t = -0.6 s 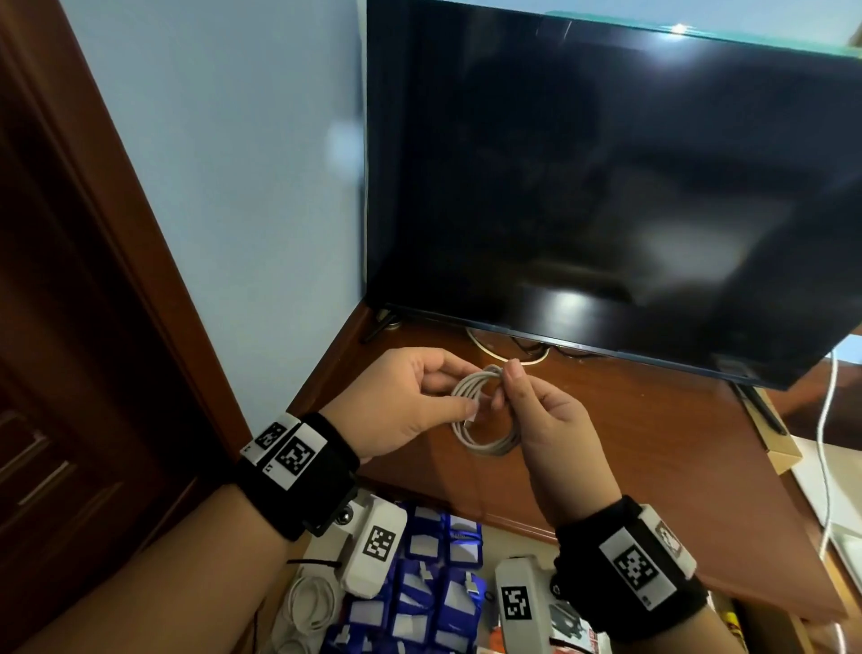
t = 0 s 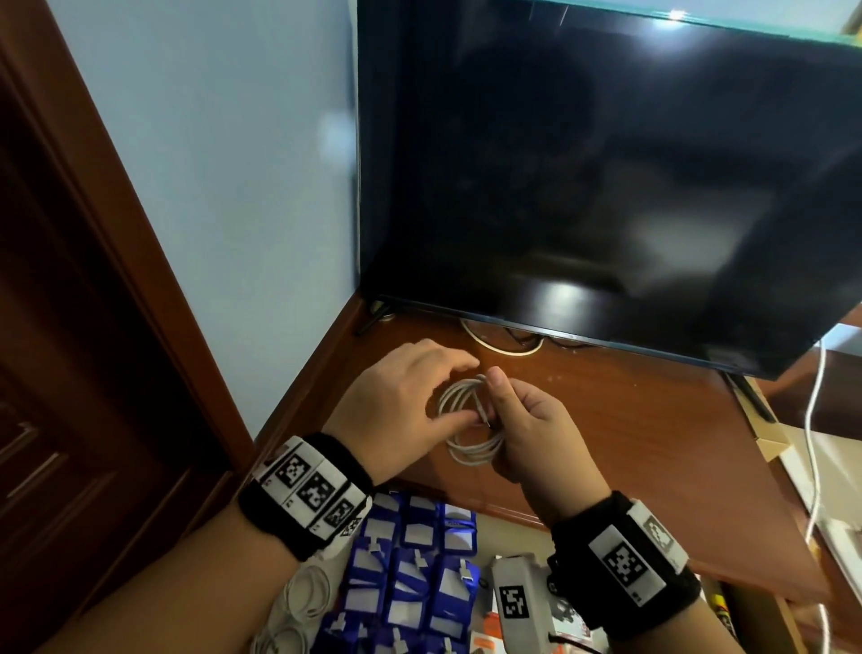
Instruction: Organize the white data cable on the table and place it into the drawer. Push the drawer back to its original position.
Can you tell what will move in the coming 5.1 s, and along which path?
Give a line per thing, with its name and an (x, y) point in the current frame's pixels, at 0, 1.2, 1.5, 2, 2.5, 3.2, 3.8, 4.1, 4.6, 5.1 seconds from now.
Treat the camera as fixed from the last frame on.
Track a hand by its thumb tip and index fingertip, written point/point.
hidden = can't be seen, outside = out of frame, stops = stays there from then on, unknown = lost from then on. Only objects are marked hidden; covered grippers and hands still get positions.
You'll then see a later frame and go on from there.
coiled white data cable: (470, 421) (440, 458) (379, 494) (327, 534) (323, 526) (326, 528) (326, 528) (326, 528) hidden hidden
wooden drawer: (505, 587) (505, 587) (505, 587) (505, 587) (505, 587) (505, 587) outside outside (564, 630) (565, 595)
left hand: (472, 418)/(472, 368) (419, 445)/(420, 421) (345, 479)/(341, 465) (309, 521)/(308, 522) (291, 544)/(288, 549) outside outside outside (363, 619)/(357, 583) (354, 622)/(309, 566)
right hand: (494, 373)/(470, 409) (455, 423)/(449, 441) (399, 471)/(400, 486) (338, 516)/(338, 524) (337, 504)/(339, 505) outside/(478, 645) outside outside outside outside

